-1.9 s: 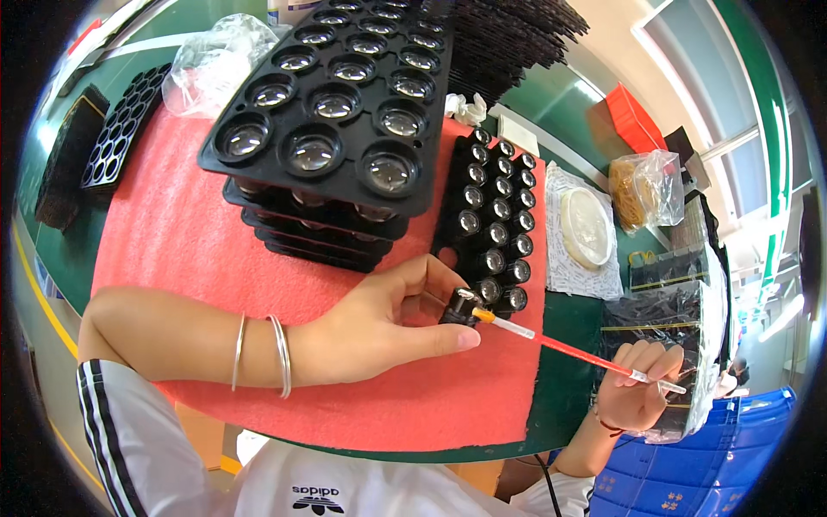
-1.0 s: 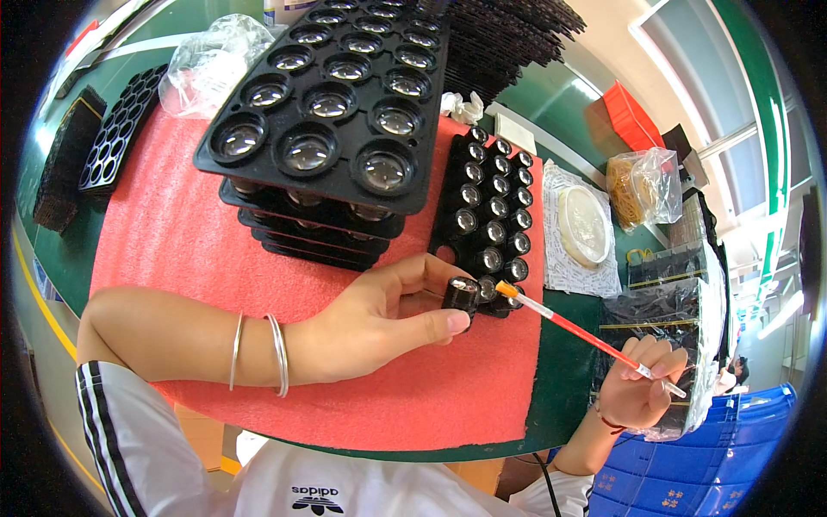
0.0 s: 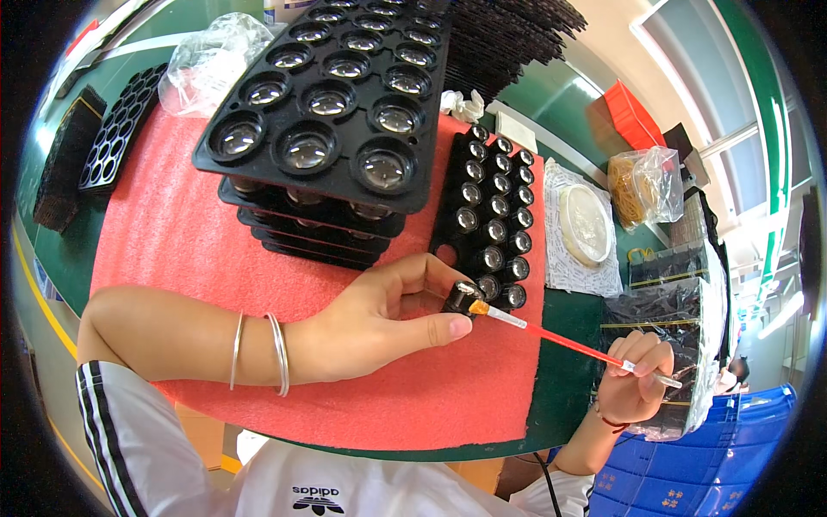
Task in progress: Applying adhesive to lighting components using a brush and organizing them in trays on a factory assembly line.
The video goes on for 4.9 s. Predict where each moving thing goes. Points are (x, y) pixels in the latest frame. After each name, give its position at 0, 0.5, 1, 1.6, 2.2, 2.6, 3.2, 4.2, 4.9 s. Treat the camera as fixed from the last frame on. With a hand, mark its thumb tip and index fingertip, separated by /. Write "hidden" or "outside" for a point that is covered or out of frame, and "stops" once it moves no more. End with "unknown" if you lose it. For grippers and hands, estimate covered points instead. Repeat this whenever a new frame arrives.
red-handled brush: (576, 346) (584, 345) (623, 321) (632, 325) (650, 296) (643, 302) (635, 302) (592, 349) (594, 339)
black cylindrical lens barrel: (461, 301) (466, 307) (474, 421) outside outside stops
black cylindrical lens barrel: (487, 288) (487, 288) (487, 288) (487, 288) (487, 288) (487, 288) (487, 288) (474, 295) (474, 299)
left hand: (468, 330)/(464, 296) (463, 319)/(476, 287) (462, 450)/(490, 407) outside outside (430, 404)/(476, 331) (447, 388)/(485, 307) (477, 329)/(477, 282) (469, 330)/(484, 280)
right hand: (647, 374)/(637, 374) (652, 373)/(642, 370) (667, 381)/(659, 373) (649, 384)/(650, 368) (646, 342)/(646, 325) (642, 311)/(643, 298) (649, 312)/(634, 303) (671, 376)/(660, 371) (667, 367)/(655, 363)

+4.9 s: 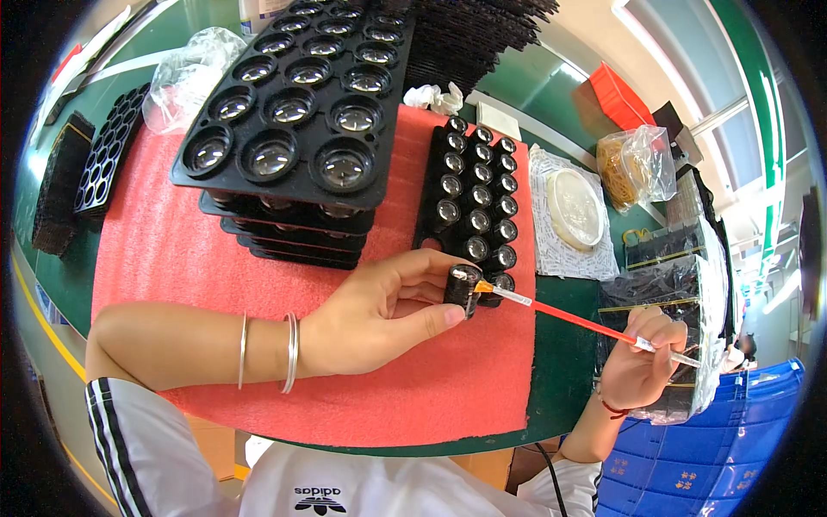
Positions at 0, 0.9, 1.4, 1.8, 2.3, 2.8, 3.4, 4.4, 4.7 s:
red-handled brush: (589, 324) (655, 288) (647, 283) (644, 280) (640, 274) (639, 271) (642, 269) (650, 270) (645, 265)
black cylindrical lens barrel: (461, 291) (363, 68) outside stops
left hand: (457, 322)/(470, 271) (427, 162)/outside outside outside outside outside outside outside outside
right hand: (668, 350)/(654, 345) (677, 351)/(676, 329) (670, 342)/(666, 323) (665, 337)/(661, 317) (664, 332)/(660, 312) (664, 325)/(658, 306) (661, 309)/(655, 290) (673, 320)/(669, 297) (669, 313)/(664, 293)

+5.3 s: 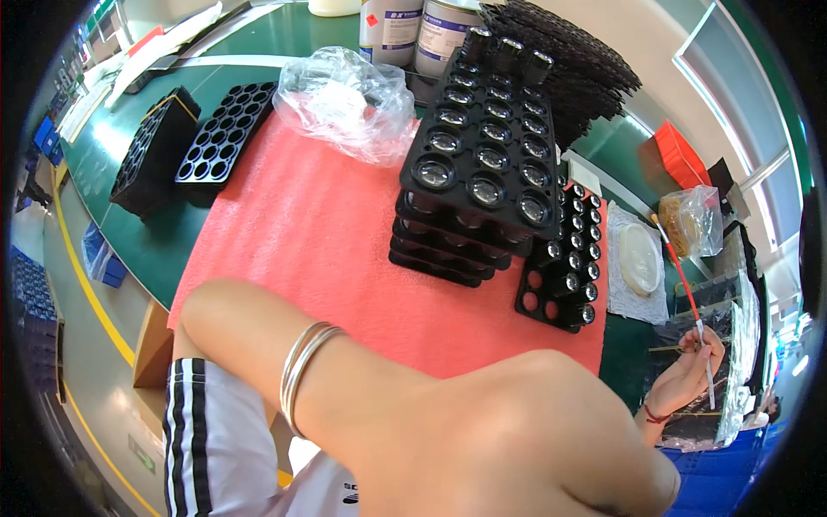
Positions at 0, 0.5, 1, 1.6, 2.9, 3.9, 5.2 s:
left hand: outside/(603, 481) (593, 516)/(595, 473) (580, 516)/(580, 475) outside/(588, 482) unknown

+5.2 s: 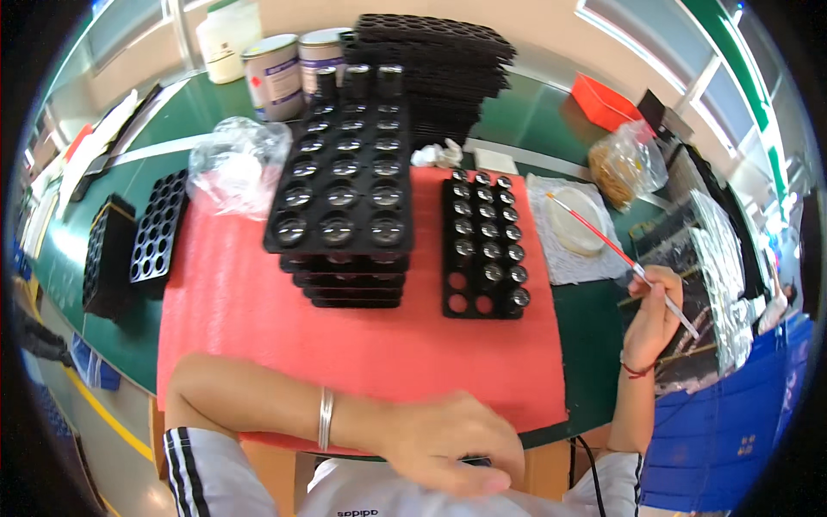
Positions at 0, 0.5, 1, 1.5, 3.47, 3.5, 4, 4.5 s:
red-handled brush: (628, 260) (627, 265) (646, 274) (632, 275) (595, 296) (595, 296) (595, 296) (608, 288)
black cylindrical lens barrel: (516, 300) (516, 300) (516, 300) (532, 322) (490, 275) stops
left hand: (483, 501)/(521, 468) (500, 403)/(521, 336) (506, 371)/(527, 310) (512, 382)/(533, 343) (501, 292)/(493, 269) (500, 291)/(494, 268) (492, 284)/(500, 261) (492, 288)/(500, 261)
right hand: (660, 284)/(647, 276) (653, 293)/(642, 285) (655, 279)/(648, 276) (635, 274)/(630, 277) (655, 321)/(649, 316) (654, 321)/(648, 317) (651, 322)/(646, 318) (665, 317)/(658, 312)

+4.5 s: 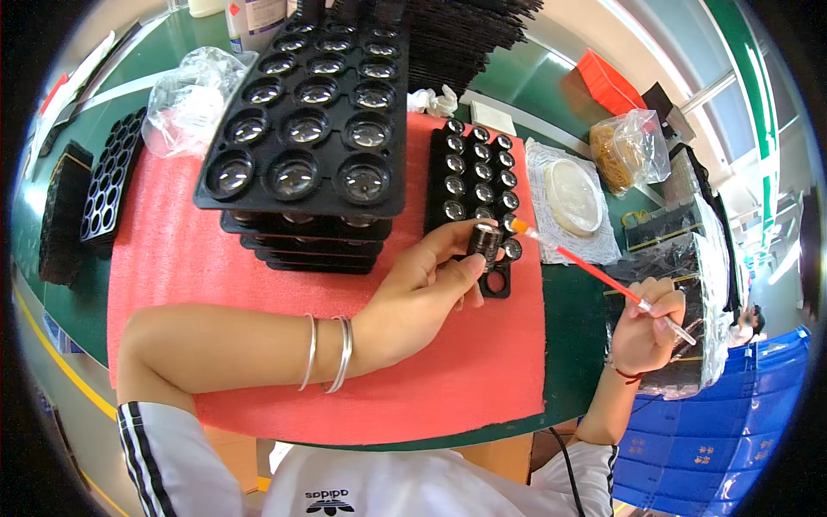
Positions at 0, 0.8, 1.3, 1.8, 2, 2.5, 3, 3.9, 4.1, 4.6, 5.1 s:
red-handled brush: (606, 278) (631, 261) (627, 259) (629, 260) (627, 259) (628, 260) (628, 260) (629, 265) (629, 266) (635, 256) (634, 265)
black cylindrical lens barrel: (483, 246) (568, 145) (383, 18) (359, 19) (361, 17) (364, 11) (378, 8) (384, 12) stops
left hand: (483, 262)/(493, 230) (513, 185)/(531, 71) (366, 34)/(341, 16) (336, 36)/(290, 25) (339, 34)/(290, 27) (354, 35)/(351, 18) (389, 28)/(383, 36) (399, 19)/(386, 35) (401, 29)/outside (469, 357)/(485, 276) (467, 337)/(483, 265)
right hand: (663, 321)/(654, 314) (656, 301)/(650, 290) (653, 300)/(645, 288) (654, 301)/(647, 289) (655, 301)/(648, 287) (654, 300)/(648, 288) (654, 300)/(647, 288) (653, 308)/(649, 298) (650, 305)/(645, 295) (641, 275)/(634, 260) (642, 268)/(631, 262)

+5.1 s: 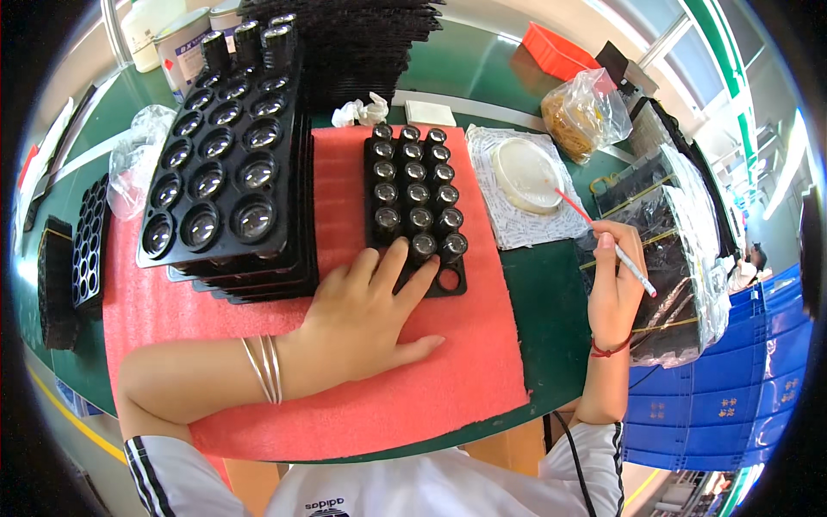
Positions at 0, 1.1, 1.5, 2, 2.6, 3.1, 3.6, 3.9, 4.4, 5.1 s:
red-handled brush: (602, 234) (579, 231) (560, 244) (560, 245) (564, 245) (569, 246) (593, 223) stops
black cylindrical lens barrel: (423, 248) (412, 213) (421, 218) (426, 224) (428, 223) (429, 223) (522, 391) (258, 12) (249, 48) (252, 47)
left hand: (432, 339)/(434, 265) (409, 241)/(396, 205) (425, 247)/(421, 220) (428, 248)/(426, 222) (425, 245)/(434, 217) (418, 240)/(438, 222) (481, 431)/(500, 371) (254, 37)/(247, 9) (241, 70)/(226, 52) (249, 65)/(231, 56)
right hand: (611, 236)/(599, 232) (657, 257)/(642, 253) (639, 271)/(625, 261) (637, 271)/(622, 261) (640, 269)/(627, 258) (646, 269)/(632, 258) (647, 264)/(637, 251) stops

